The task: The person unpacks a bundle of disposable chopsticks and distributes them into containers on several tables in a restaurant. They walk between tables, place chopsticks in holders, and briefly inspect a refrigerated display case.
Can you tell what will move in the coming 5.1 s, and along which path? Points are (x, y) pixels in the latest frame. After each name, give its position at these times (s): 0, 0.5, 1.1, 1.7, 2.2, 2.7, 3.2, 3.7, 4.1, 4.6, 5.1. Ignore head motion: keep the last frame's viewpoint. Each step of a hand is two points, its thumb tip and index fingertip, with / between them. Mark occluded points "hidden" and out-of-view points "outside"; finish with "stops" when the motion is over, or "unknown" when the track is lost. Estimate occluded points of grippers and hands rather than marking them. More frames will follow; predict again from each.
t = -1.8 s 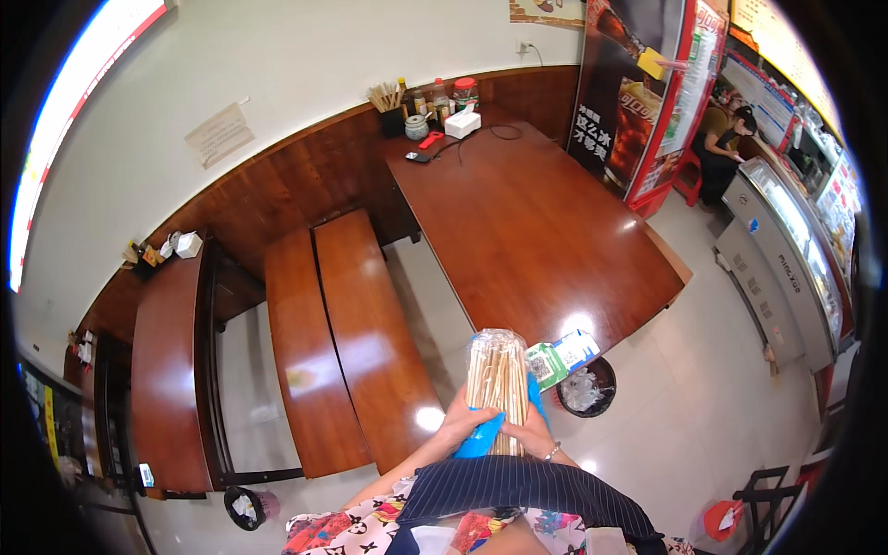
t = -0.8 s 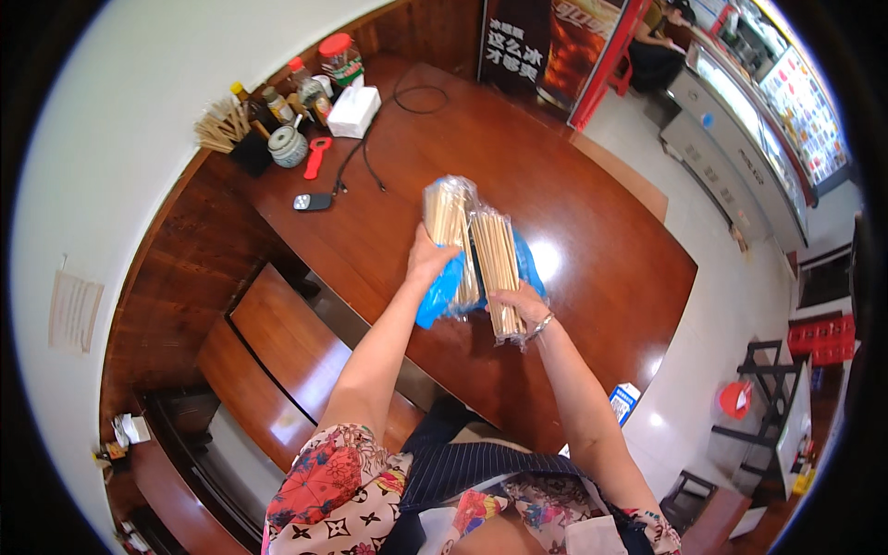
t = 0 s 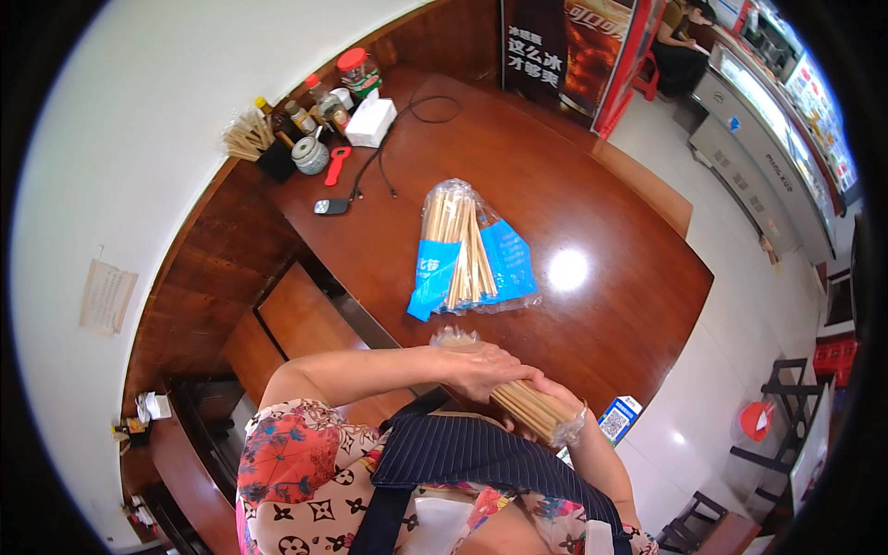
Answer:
bundle of wrapped chopsticks: (511, 391) (408, 279) (363, 257) (347, 265) (312, 209) (336, 203) (355, 204) (357, 200) (337, 184) (292, 117) (266, 121)
left hand: (496, 395)/(536, 372) (412, 293)/(435, 274) (343, 281)/(379, 281) (357, 276)/(363, 282) (312, 208)/(329, 228) (330, 181)/(336, 214) (346, 199)/(372, 192) (355, 218)/(360, 173) (321, 190)/(335, 160) (264, 145)/(256, 123) (235, 158)/(221, 145)
right hand: (537, 372)/(502, 395) (454, 243)/(442, 242) (370, 236)/(378, 232) (354, 259)/(330, 232) (308, 238)/(324, 211) (317, 207)/(330, 195) (352, 196)/(369, 199) (353, 181)/(366, 179) (349, 164)/(354, 166) (286, 107)/(302, 98) (257, 126)/(264, 117)

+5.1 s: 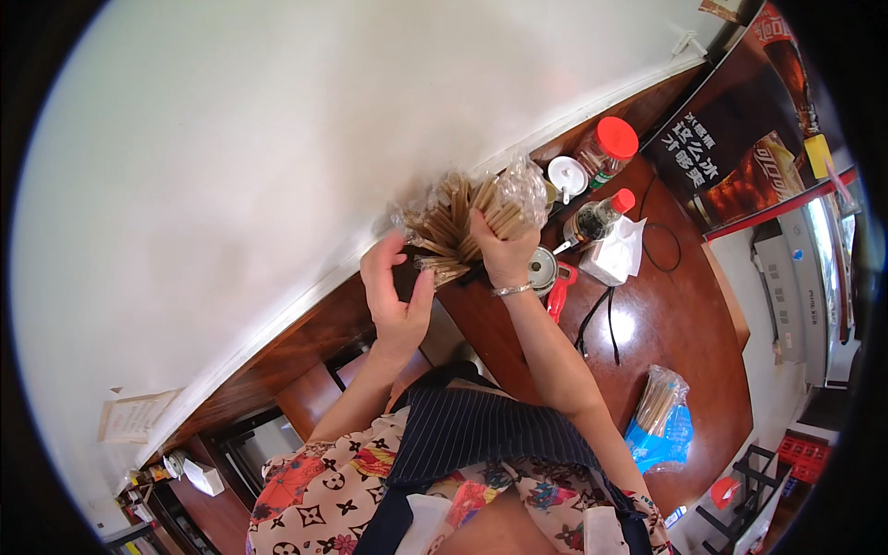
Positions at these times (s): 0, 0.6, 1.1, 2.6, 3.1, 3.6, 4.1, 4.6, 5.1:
blue and clear plastic bag of chopsticks: (660, 420) (660, 420) (660, 420) (660, 420) (660, 420) (631, 424) (631, 415) (629, 418) (623, 405)
bundle of wrapped chopsticks: (502, 211) (461, 232) (458, 228) (484, 222) hidden hidden hidden hidden hidden
left hand: (434, 275)/(401, 233) (478, 274)/(425, 215) (482, 255)/(418, 193) (482, 210)/(485, 173) (579, 286)/(589, 266) (613, 408)/(607, 395) (621, 411)/(623, 387) (618, 429)/(638, 416) (607, 427)/(615, 421)
right hand: (477, 210)/(496, 198) (451, 261)/(469, 203) (456, 256)/(469, 195) (564, 276)/(557, 260) (650, 457)/(651, 452) (614, 418)/(629, 418) (611, 417)/(622, 401) (611, 421)/(611, 410) (613, 462)/(606, 452)

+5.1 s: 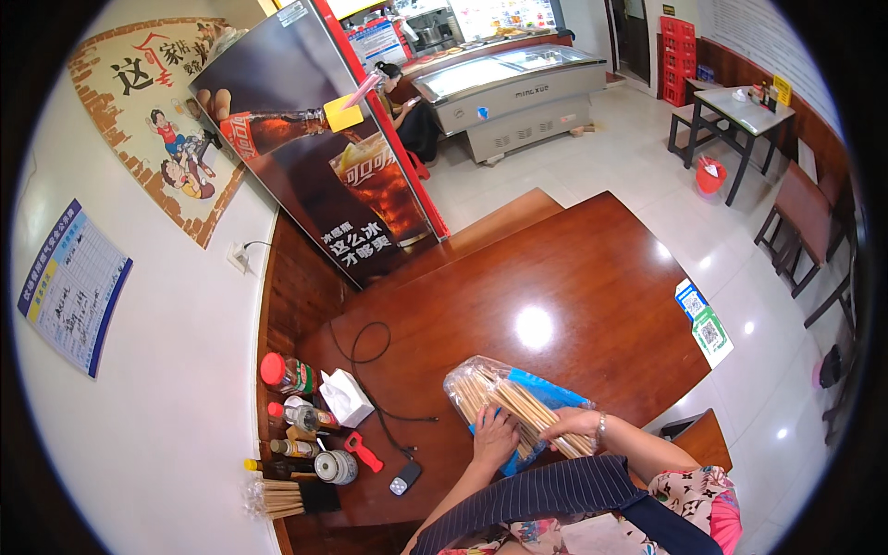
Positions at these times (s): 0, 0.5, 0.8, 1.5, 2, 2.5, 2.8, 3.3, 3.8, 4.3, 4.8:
bundle of wrapped chopsticks: (542, 418) (525, 402) (431, 439) (392, 448) (295, 466) (270, 486) (269, 498) (279, 501) (263, 498) hidden hidden
left hand: (518, 427)/(517, 416) (506, 427)/(509, 402) (443, 441)/(450, 432) (432, 495)/(435, 476) (325, 509)/(295, 504) (319, 503)/(281, 505) (321, 500)/(285, 501) (312, 498)/(277, 501) (306, 495)/(274, 493) (257, 502)/(235, 489) (286, 495)/(290, 484)
right hand: (541, 437)/(539, 435) (529, 436)/(517, 422) (463, 454)/(455, 476) (368, 443)/(366, 429) (286, 468)/(284, 459) (264, 495)/(259, 489) (269, 509)/(258, 495) (288, 517)/(261, 480) (245, 506)/(233, 484) (268, 511)/(252, 500) (378, 450)/(369, 441)

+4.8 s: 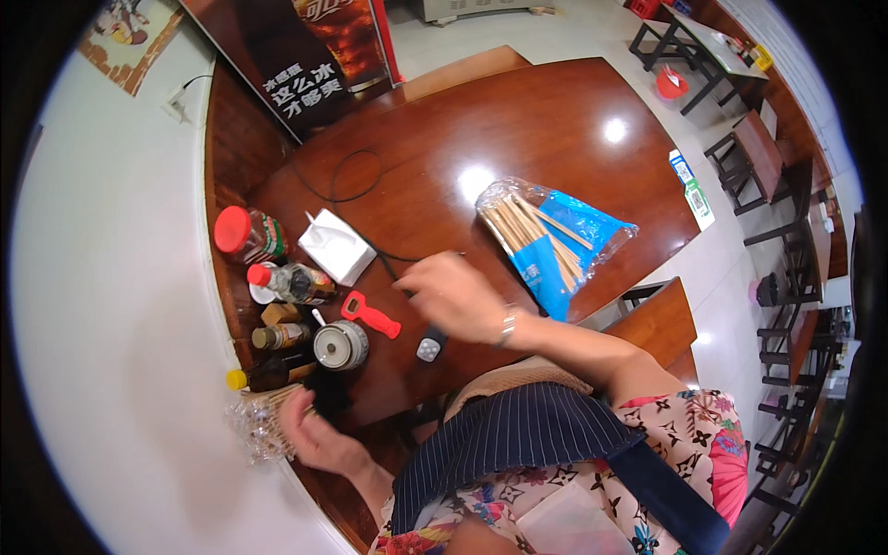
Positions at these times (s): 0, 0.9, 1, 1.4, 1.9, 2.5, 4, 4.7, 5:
blue and clear plastic bag of chopsticks: (552, 243) (572, 241) (591, 228) (662, 204) (701, 191) (738, 189) (808, 368) (795, 441) (788, 460)
bundle of wrapped chopsticks: hidden hidden hidden hidden hidden hidden hidden (789, 439) (784, 456)
left hand: (306, 415)/(304, 394) (548, 251)/(536, 253) (569, 241)/(558, 241) (647, 220)/(638, 211) (699, 200)/(688, 191) (737, 196)/(732, 193) (806, 358)/(803, 361) (794, 432)/(790, 436) (786, 454)/(782, 456)
right hand: (428, 300)/(415, 289) (569, 260)/(561, 262) (590, 250)/(583, 249) (652, 231)/(636, 221) (689, 212)/(676, 205) (727, 206)/(717, 202) (805, 355)/(801, 357) (795, 430)/(790, 433) (789, 449)/(784, 449)

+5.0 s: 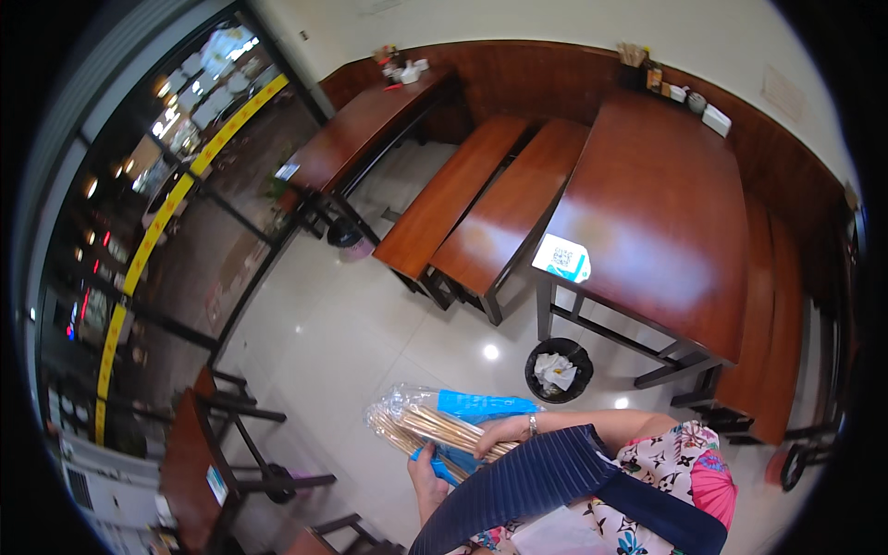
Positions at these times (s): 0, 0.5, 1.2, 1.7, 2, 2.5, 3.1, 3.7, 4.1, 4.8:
blue and clear plastic bag of chopsticks: (437, 427) (383, 339) (502, 214) (624, 209) (665, 215) (668, 183) stops
bundle of wrapped chopsticks: (458, 432) (424, 316) (517, 235) (593, 243) (606, 247) (612, 234) (625, 184) (636, 115) (633, 108) (652, 43)
left hand: (431, 439)/(428, 429) (368, 346)/(377, 346) (487, 211)/(490, 214) (614, 193)/(615, 194) (656, 197)/(652, 187) (640, 192)/(660, 173) (604, 171)/(615, 177) (618, 117)/(623, 132) (618, 115)/(620, 126) (636, 61)/(627, 50)
right hand: (477, 452)/(467, 447) (437, 345)/(434, 344) (497, 254)/(503, 252) (562, 247)/(571, 250) (578, 234)/(589, 247) (586, 223)/(595, 233) (632, 184)/(602, 166) (644, 99)/(656, 115) (634, 94)/(642, 100) (651, 40)/(658, 40)

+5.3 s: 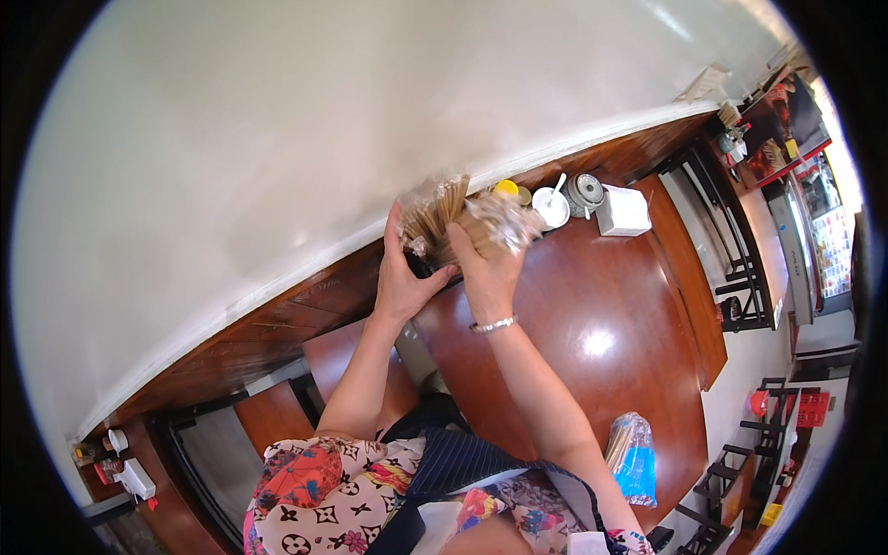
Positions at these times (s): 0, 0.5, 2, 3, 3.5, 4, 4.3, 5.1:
blue and clear plastic bag of chopsticks: (633, 461) (633, 461) (633, 461) (633, 461) (633, 461) (589, 471) (584, 462) (513, 451)
bundle of wrapped chopsticks: (486, 229) (456, 243) (440, 234) (441, 228) stops
left hand: (449, 265)/(394, 204) (464, 272)/(426, 197) (437, 211)/(433, 173) (469, 236)/(476, 195) (558, 431)/(560, 420) (578, 456)/(574, 445) (587, 459)/(592, 458) (499, 442)/(502, 428)
right hand: (453, 230)/(476, 214) (431, 271)/(463, 215) (426, 273)/(476, 205) (568, 445)/(577, 430) (629, 484)/(628, 479) (565, 459)/(586, 443) (571, 451)/(565, 442) (519, 454)/(516, 446)

